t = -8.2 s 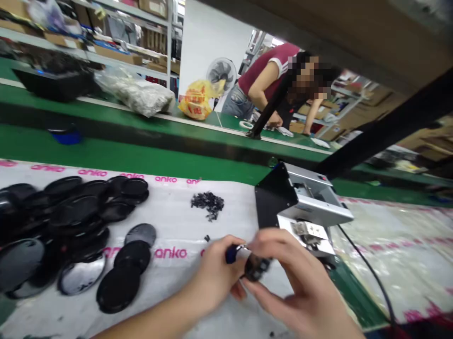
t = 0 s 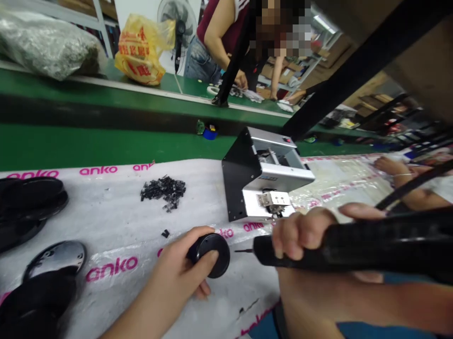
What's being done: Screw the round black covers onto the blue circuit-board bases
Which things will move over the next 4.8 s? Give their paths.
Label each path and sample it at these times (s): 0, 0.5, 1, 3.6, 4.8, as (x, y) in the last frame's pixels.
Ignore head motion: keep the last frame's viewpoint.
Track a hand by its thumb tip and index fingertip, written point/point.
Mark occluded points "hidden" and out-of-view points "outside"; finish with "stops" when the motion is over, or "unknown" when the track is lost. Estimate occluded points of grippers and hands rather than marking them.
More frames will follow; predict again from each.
blue round base: (197, 252) (202, 259) (199, 262) (200, 266) (198, 261)
round black cover: (213, 255) (220, 263) (213, 265) (215, 264) (213, 257)
black electric screwdriver: hidden (429, 227) (307, 260) hidden outside
left hand: (220, 252)/(216, 236) (226, 292)/(220, 244) (229, 297)/(222, 247) (225, 294)/(226, 248) (209, 264)/(216, 233)

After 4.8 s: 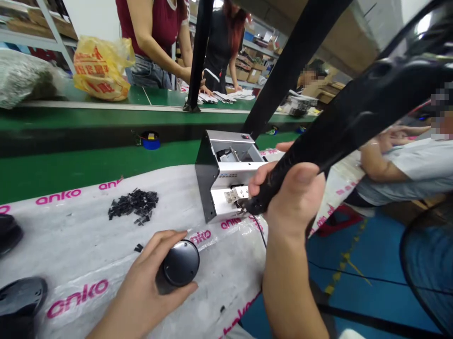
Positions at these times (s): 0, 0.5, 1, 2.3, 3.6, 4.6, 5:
blue round base: (168, 270) (169, 272) (165, 276) (174, 277) outside stops
round black cover: (181, 263) (180, 262) (174, 264) (183, 265) outside stops
black electric screwdriver: (336, 132) (322, 126) (247, 252) (397, 263) (269, 215) stops
blue round base: (150, 140) (150, 140) (150, 140) (150, 140) (139, 158) (176, 283) (169, 284)
left hand: (185, 271)/(189, 237) (189, 272)/(187, 239) (192, 275)/(190, 239) (195, 272)/(189, 234) (145, 171)/(144, 148) (134, 223)/(145, 223) (149, 243)/(151, 243)
right hand: (323, 164)/(283, 150) (321, 140)/(290, 140) (251, 229)/(226, 210) outside/(382, 209) (280, 201)/(282, 181) (169, 242)/(159, 241) (175, 246)/(166, 245)

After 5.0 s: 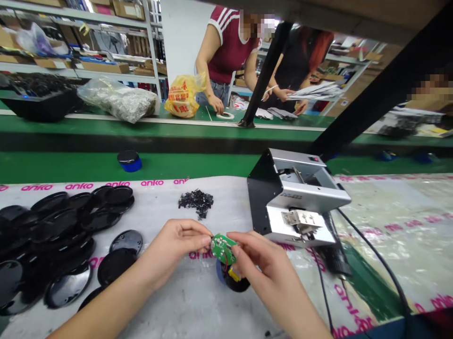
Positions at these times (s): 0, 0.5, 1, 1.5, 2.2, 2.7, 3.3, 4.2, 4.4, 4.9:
blue round base: (233, 273) (229, 269) (231, 270) (230, 269) (227, 277) (222, 290) (224, 285) stops
round green circuit board: (224, 249) (226, 246) (228, 248) (234, 258) (239, 267) (231, 274) (243, 268) (232, 272) (231, 272) (228, 272)
small black plastic piece: (212, 237) (212, 239) (215, 241) hidden hidden hidden hidden (219, 258) (219, 257) (214, 254)
left hand: (212, 234)/(212, 235) (214, 238)/(215, 238) (217, 240)/(219, 244) (216, 240)/(217, 243) (224, 261)/(229, 257) (225, 266)/(233, 262) (221, 261)/(227, 260) (224, 252)/(227, 255) (223, 252)/(226, 255) (219, 244)/(214, 263)
right hand: (233, 245)/(223, 241) (233, 247)/(225, 239) (237, 249)/(228, 240) (244, 252)/(231, 249) (250, 262)/(240, 274) (238, 267)/(219, 263) (251, 276)/(252, 284) (243, 291)/(233, 272) (244, 291)/(231, 271) (240, 292)/(226, 273)

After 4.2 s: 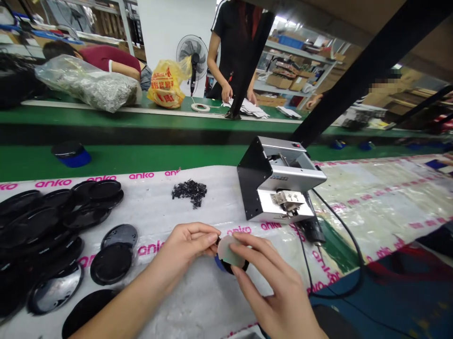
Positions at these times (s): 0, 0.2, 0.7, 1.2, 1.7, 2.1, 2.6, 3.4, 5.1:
blue round base: (227, 260) (227, 260) (225, 260) (224, 261) (223, 259) (225, 258) (232, 253) (228, 249) (225, 252)
round green circuit board: (231, 250) (230, 250) (227, 251) (225, 251) (222, 250) (227, 249) (249, 254) (234, 246) (233, 252)
left hand: (222, 233)/(225, 236) (221, 234)/(224, 236) (217, 227)/(213, 246) (218, 229)/(215, 248) (214, 225)/(209, 248) (216, 226)/(216, 243) (235, 268)/(238, 241) (231, 267)/(221, 238) (238, 253)/(233, 232)
right hand: (241, 265)/(232, 250) (242, 266)/(230, 250) (239, 267)/(226, 252) (239, 268)/(225, 253) (235, 265)/(223, 251) (240, 261)/(227, 245) (255, 265)/(247, 235) (245, 264)/(234, 247) (231, 260)/(219, 234)

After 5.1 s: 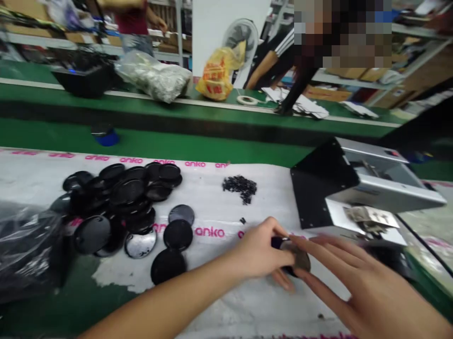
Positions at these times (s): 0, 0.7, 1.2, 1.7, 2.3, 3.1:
blue round base: (288, 255) (286, 255) (284, 254) (281, 256) (278, 258) (267, 252)
round green circuit board: (299, 258) (295, 257) (292, 257) (287, 257) (287, 261) hidden
round black cover: (178, 234) (181, 247) (314, 245) (309, 266) (324, 279) (287, 261)
right hand: (300, 265)/(285, 236) (189, 236)/(186, 234) (333, 260)/(308, 236) (317, 289)/(311, 250) (321, 305)/(322, 251) (289, 280)/(287, 242)

